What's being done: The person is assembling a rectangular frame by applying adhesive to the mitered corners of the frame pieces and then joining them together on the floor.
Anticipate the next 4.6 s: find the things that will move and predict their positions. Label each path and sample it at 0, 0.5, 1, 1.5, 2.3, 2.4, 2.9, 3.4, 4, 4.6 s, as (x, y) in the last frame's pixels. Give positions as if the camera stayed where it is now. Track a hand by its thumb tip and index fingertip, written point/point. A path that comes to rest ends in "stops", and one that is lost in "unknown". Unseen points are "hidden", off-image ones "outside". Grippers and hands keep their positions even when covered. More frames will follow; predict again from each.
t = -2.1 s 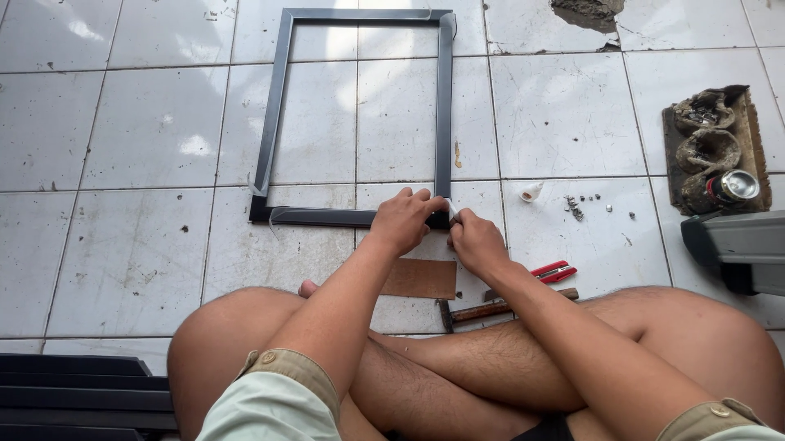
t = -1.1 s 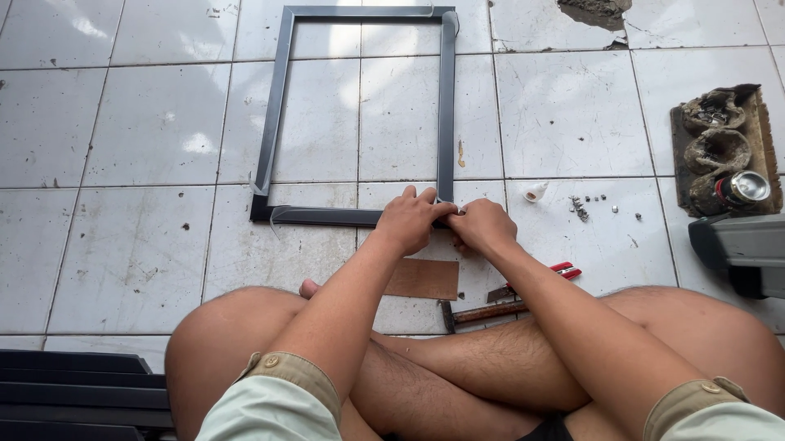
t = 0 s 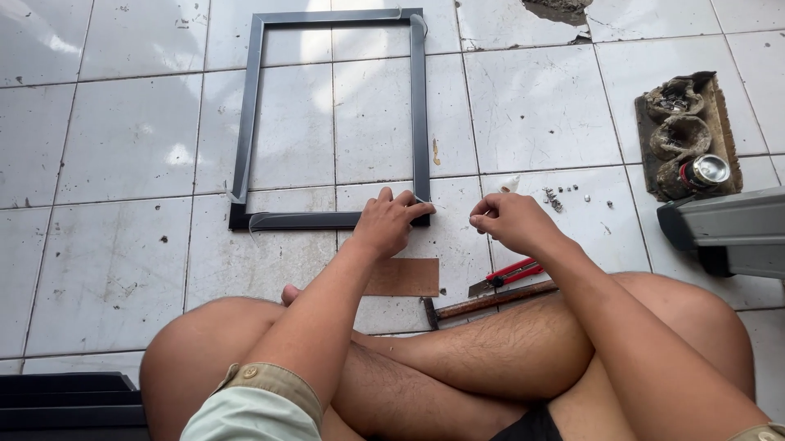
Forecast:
small white glue bottle: (509, 186) (509, 186) (509, 186) (509, 186) (462, 213) (460, 221) (459, 216) (461, 222) (458, 229) (453, 232)
right hand: (480, 223)/(479, 220) (451, 235)/(445, 222) (454, 234)/(451, 222) (552, 167)/(558, 152) (462, 222)/(458, 214) (462, 228)/(457, 223) (460, 228)/(460, 221) (461, 231)/(462, 225) (459, 240)/(461, 232) (455, 246)/(462, 237)

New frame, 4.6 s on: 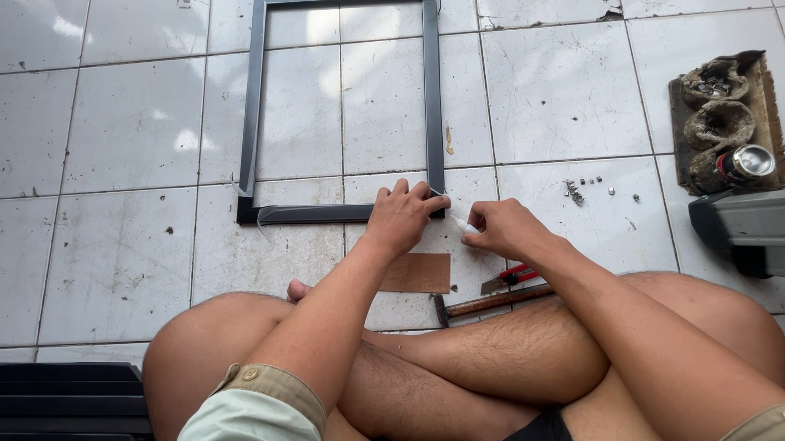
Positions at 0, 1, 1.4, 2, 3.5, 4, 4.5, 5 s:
small white glue bottle: (467, 228) (465, 231) (463, 231) (464, 231) (461, 230) (461, 230) (508, 176) (517, 182)
right hand: (469, 242)/(476, 232) (469, 245)/(476, 237) (467, 244)/(475, 238) (467, 245)/(476, 238) (465, 242)/(474, 237) (465, 241)/(474, 237) (508, 185)/(516, 175) (518, 200)/(525, 192)

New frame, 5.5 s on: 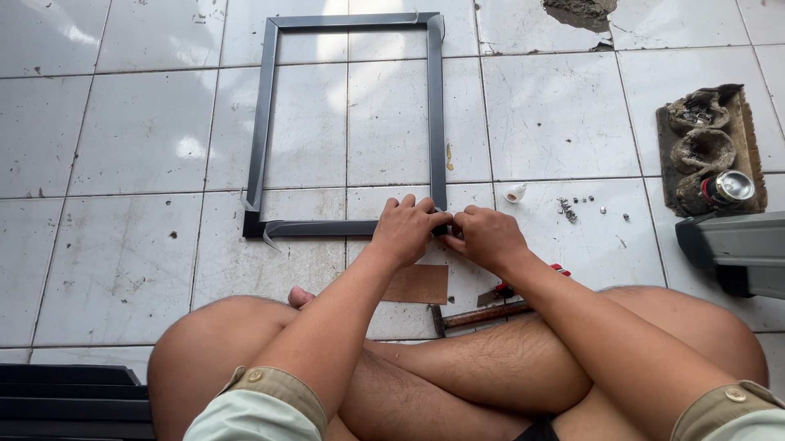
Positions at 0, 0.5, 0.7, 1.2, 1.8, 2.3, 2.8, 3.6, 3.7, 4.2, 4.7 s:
black rectangular picture frame: (348, 124) (350, 122) (349, 122) (348, 122) (347, 125) (348, 127) (338, 109) (316, 170) (313, 170) (308, 171) (326, 106)
left hand: (427, 231)/(445, 218) (427, 227)/(446, 214) (427, 228)/(445, 215) (427, 227)/(443, 216) (444, 227)/(442, 225) (367, 224)/(345, 236) (327, 201)/(302, 195) (197, 190)/(169, 159) (217, 147)/(181, 122) (425, 76)/(377, 55) (454, 112)/(445, 73)
right hand: (449, 235)/(462, 231) (468, 240)/(454, 233) (460, 249)/(447, 231) (471, 223)/(483, 247) (470, 227)/(479, 248) (477, 228)/(480, 239) (471, 238)/(474, 243) (464, 242)/(470, 248) (464, 245)/(469, 249) (463, 243)/(464, 244) (462, 237)/(466, 241)

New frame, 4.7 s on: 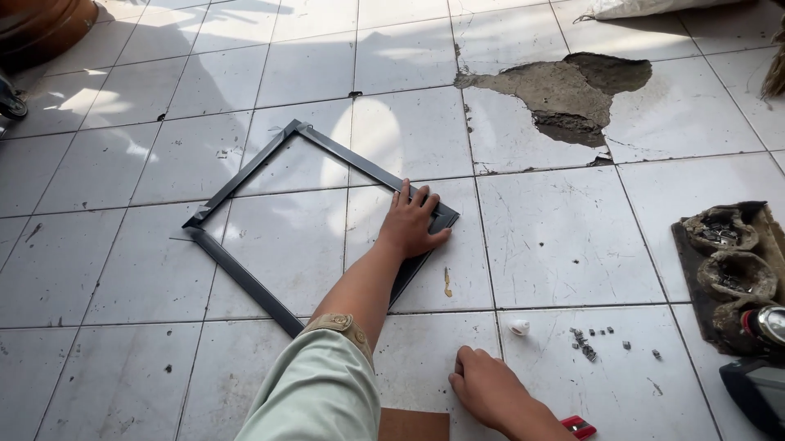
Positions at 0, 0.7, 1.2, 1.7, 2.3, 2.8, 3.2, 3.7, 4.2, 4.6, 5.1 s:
black rectangular picture frame: (321, 233) (345, 244) (347, 261) (350, 251) stops
left hand: (447, 232)/(436, 196) (449, 356)/(456, 308) (426, 359)/(425, 345) (432, 359)/(439, 333) (430, 354)/(430, 342) (427, 355)/(432, 337) (428, 356)/(431, 337) (429, 357)/(433, 338) (430, 358)/(432, 336) (428, 349)/(433, 339) (434, 358)/(427, 340)
right hand: (456, 377)/(462, 380) (466, 382)/(465, 376) (473, 373)/(475, 371) (467, 367)/(471, 370) (443, 377)/(439, 375) (467, 364)/(468, 357) (472, 352)/(470, 347) (473, 348)/(471, 348) (469, 346)/(473, 347) (473, 347)/(483, 347) (471, 350)/(473, 356)

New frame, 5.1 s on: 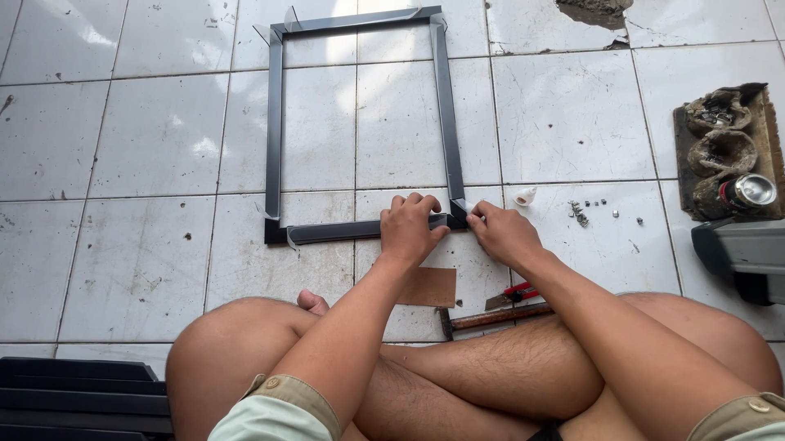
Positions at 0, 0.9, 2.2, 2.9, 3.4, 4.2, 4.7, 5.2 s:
left hand: (441, 228)/(434, 213) (440, 230)/(440, 213) (440, 228)/(442, 215) (443, 228)/(447, 198) (447, 226)/(464, 198) stops
right hand: (477, 217)/(477, 225) (472, 215)/(472, 224) (468, 217)/(470, 226) (467, 221)/(469, 226) (469, 224)/(472, 229) (477, 220)/(477, 237) (472, 219)/(475, 239) (460, 208)/(476, 235)

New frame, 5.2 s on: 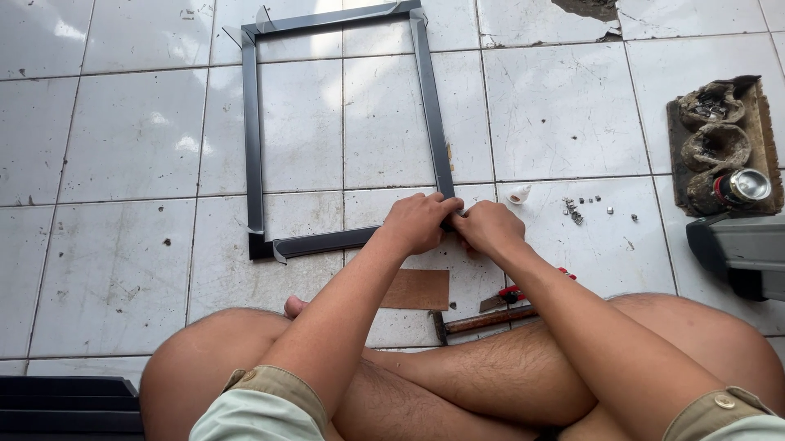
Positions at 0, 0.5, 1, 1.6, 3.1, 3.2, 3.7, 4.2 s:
small white glue bottle: (519, 195) (519, 195) (519, 195) (498, 208) (474, 227) (479, 232) (485, 233) (477, 229)
right hand: (451, 211)/(467, 237) (507, 226)/(505, 226) (533, 208)/(554, 176) (498, 204)/(496, 210) (478, 224)/(476, 230) (482, 227)/(485, 230) (483, 244)/(488, 237) (476, 231)/(473, 228)

